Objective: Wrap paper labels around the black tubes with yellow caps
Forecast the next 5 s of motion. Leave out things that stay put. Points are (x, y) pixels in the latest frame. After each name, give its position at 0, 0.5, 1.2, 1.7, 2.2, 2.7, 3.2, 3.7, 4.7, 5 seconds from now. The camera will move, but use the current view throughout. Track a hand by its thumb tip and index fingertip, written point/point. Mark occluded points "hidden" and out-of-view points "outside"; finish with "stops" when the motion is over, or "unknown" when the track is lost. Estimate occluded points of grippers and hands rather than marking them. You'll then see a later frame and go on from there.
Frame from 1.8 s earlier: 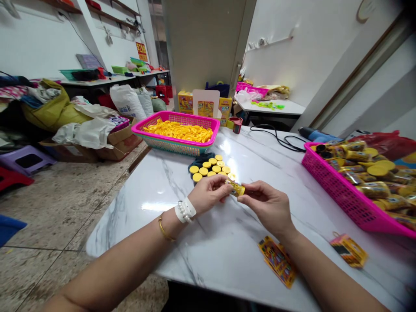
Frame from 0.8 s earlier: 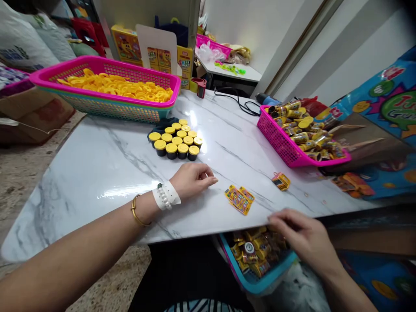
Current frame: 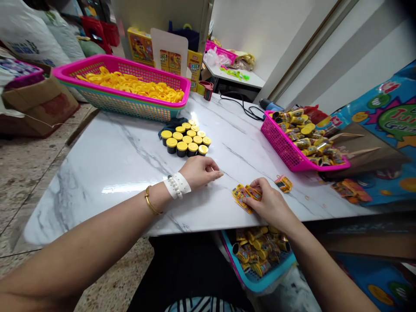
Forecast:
small pile of yellow paper labels: (246, 196) (229, 155) (227, 154) (235, 154) stops
yellow paper label: hidden hidden (215, 151) (205, 144) (197, 155) (198, 155) (198, 152) (196, 152) (189, 150) (189, 151)
left hand: (223, 174)/(218, 176) (216, 164)/(211, 165) (221, 154)/(210, 166) (189, 143)/(188, 153) (198, 150)/(195, 155) (195, 147)/(192, 153) (199, 149)/(187, 151) (200, 153)/(194, 160) (186, 144)/(185, 148) (184, 144)/(184, 148)
right hand: (246, 197)/(252, 190) (227, 158)/(234, 151) (221, 163)/(217, 151) (206, 137)/(202, 154) (199, 154)/(202, 170) (201, 153)/(203, 168) (200, 154)/(201, 167) (198, 157)/(200, 164) (203, 151)/(206, 144) (202, 158)/(206, 145)

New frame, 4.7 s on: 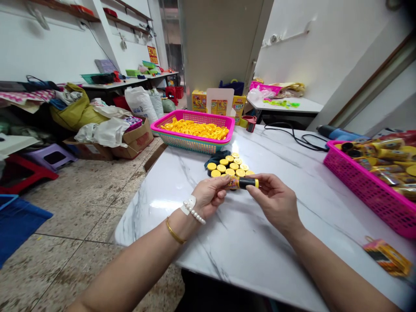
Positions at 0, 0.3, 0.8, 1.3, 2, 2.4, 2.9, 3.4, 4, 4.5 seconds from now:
yellow paper label: (234, 182) (233, 183) (235, 183) (235, 184) (236, 184) (240, 186) (235, 182) (236, 190) (238, 185) (236, 189)
black tube with yellow cap: (248, 183) (248, 186) (251, 184) (249, 188) (252, 186) (250, 190) (243, 184) (241, 193) (247, 188) (245, 191)
left hand: (232, 176)/(230, 180) (229, 176)/(229, 180) (233, 176)/(231, 181) (231, 177)/(231, 181) (231, 179)/(233, 183) (236, 177)/(234, 183) (241, 177)/(238, 188) (244, 178)/(239, 191) (248, 187)/(247, 185) (250, 188)/(245, 188)
right hand: (248, 186)/(251, 178) (247, 193)/(252, 180) (250, 184)/(256, 182) (251, 185)/(255, 187) (249, 188)/(258, 185) (246, 194)/(253, 185) (245, 199)/(247, 185) (246, 198)/(244, 191) (245, 197)/(249, 191) (243, 197)/(246, 191)

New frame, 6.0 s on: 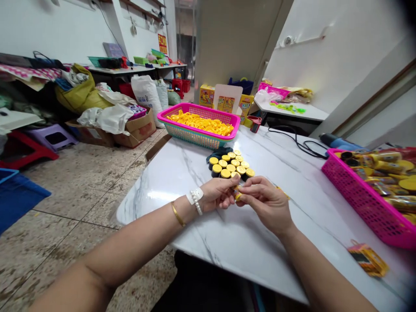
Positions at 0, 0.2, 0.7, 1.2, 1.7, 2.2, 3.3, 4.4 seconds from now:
small pile of yellow paper labels: (281, 192) (281, 192) (281, 192) (267, 192) (277, 195) stops
yellow paper label: hidden hidden hidden (262, 192) (244, 184) (241, 202) (242, 194) (239, 184)
left hand: (241, 175)/(239, 194) (244, 181)/(243, 199) (258, 194)/(247, 199) (254, 194)/(241, 202) (247, 187)/(239, 192) (247, 209)/(239, 201) (249, 188)/(237, 193) (239, 181)/(236, 185)
right hand: (242, 196)/(242, 192) (248, 205)/(249, 204) (308, 297)/(297, 289) (261, 196)/(260, 199) (249, 191)/(248, 190) (249, 187)/(250, 190) (247, 189)/(242, 194) (252, 178)/(255, 174)

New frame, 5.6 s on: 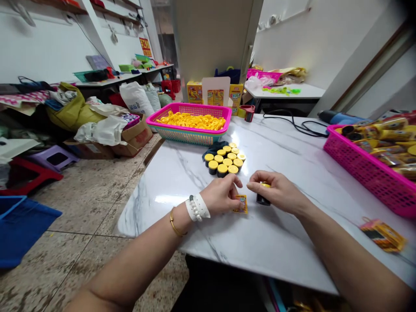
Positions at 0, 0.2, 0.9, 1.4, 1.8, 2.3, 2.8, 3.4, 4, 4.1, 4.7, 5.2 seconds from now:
yellow paper label: (240, 204) (241, 205) (248, 171) (244, 176) (244, 175) (237, 179) (235, 174) (236, 178) (238, 180) (240, 183) (239, 182) (235, 185)
black tube with yellow cap: (263, 194) (260, 201) (266, 190) (261, 192) (260, 192) (254, 192) (250, 173) (246, 180) (246, 182) (248, 184) (243, 182) (239, 186)
left hand: (243, 207)/(244, 192) (244, 206)/(245, 183) (241, 175)/(236, 182) (241, 172)/(235, 176) (242, 174)/(237, 179) (238, 175)/(235, 178) (230, 172)/(230, 172) (235, 168)/(230, 178) (238, 170)/(230, 177) (240, 171)/(233, 177) (242, 176)/(238, 181) (245, 178)/(246, 178)
right hand: (247, 185)/(252, 191) (244, 195)/(240, 196) (254, 173)/(250, 175) (248, 179)/(244, 179) (248, 179)/(243, 180) (248, 178)/(242, 184) (251, 175)/(252, 168) (249, 184)/(250, 176) (249, 190)/(250, 177) (249, 192)/(251, 178) (246, 189)/(243, 175) (244, 189)/(242, 180)

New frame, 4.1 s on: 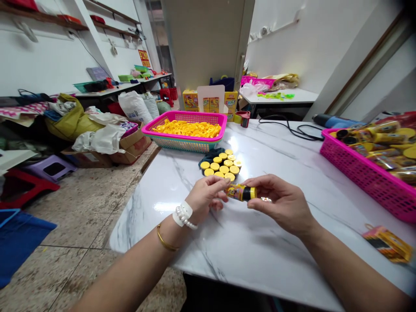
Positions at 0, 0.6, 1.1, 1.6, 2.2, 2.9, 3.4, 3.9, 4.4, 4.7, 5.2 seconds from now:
yellow paper label: (236, 192) (235, 191) (231, 194) (229, 194) (232, 187) (234, 195) (238, 193) (235, 202) (240, 196) (239, 198) (240, 203)
black tube with yellow cap: (244, 193) (239, 191) (236, 195) (233, 196) (237, 188) (238, 194) (242, 194) (238, 204) (243, 197) (242, 199) (243, 203)
left hand: (235, 181)/(229, 186) (238, 185)/(235, 190) (241, 188)/(242, 186) (242, 188)/(235, 196) (243, 190)/(237, 189) (251, 200)/(240, 192) (239, 184)/(240, 195) (238, 178)/(240, 200) (241, 181)/(242, 202) (240, 180)/(243, 204) (243, 185)/(235, 209)
right hand: (245, 203)/(247, 188) (242, 199)/(239, 184) (240, 199)/(237, 189) (238, 202)/(237, 192) (239, 194)/(238, 184) (245, 186)/(245, 193) (246, 194)/(246, 187) (243, 200)/(240, 191) (247, 197)/(247, 192) (246, 199)/(247, 196) (252, 196)/(245, 195)

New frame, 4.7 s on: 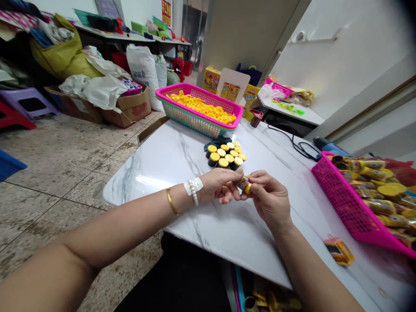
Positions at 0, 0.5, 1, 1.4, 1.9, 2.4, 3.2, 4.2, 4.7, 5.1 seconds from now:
small pile of yellow paper labels: (266, 189) (266, 189) (266, 189) (266, 189) (263, 189) (257, 186) stops
yellow paper label: (243, 185) (243, 188) (258, 245) hidden hidden hidden hidden hidden hidden hidden
black tube with yellow cap: (246, 186) (246, 189) (262, 249) hidden hidden hidden hidden hidden hidden hidden
black tube with yellow cap: hidden hidden (233, 185) (236, 182) (233, 198) (233, 198) (233, 198) (253, 180) stops
yellow paper label: hidden hidden hidden hidden (258, 190) (237, 173) (253, 178) (239, 175) (238, 177) (241, 176)
left hand: (250, 169)/(243, 191) (253, 173)/(236, 193) (246, 173)/(234, 188) (237, 189)/(236, 174) (246, 186)/(237, 179) (246, 170)/(233, 179) (249, 172)/(246, 182) (240, 172)/(235, 173) (242, 173)/(237, 176) (238, 171)/(236, 174)
right hand: (251, 187)/(251, 184) (256, 186)/(249, 183) (262, 246)/(259, 250) (273, 304)/outside (259, 195)/(258, 195) (241, 176)/(241, 174) (261, 173)/(255, 187) (256, 180)/(250, 173) (246, 186)/(249, 169) (248, 185)/(251, 175)

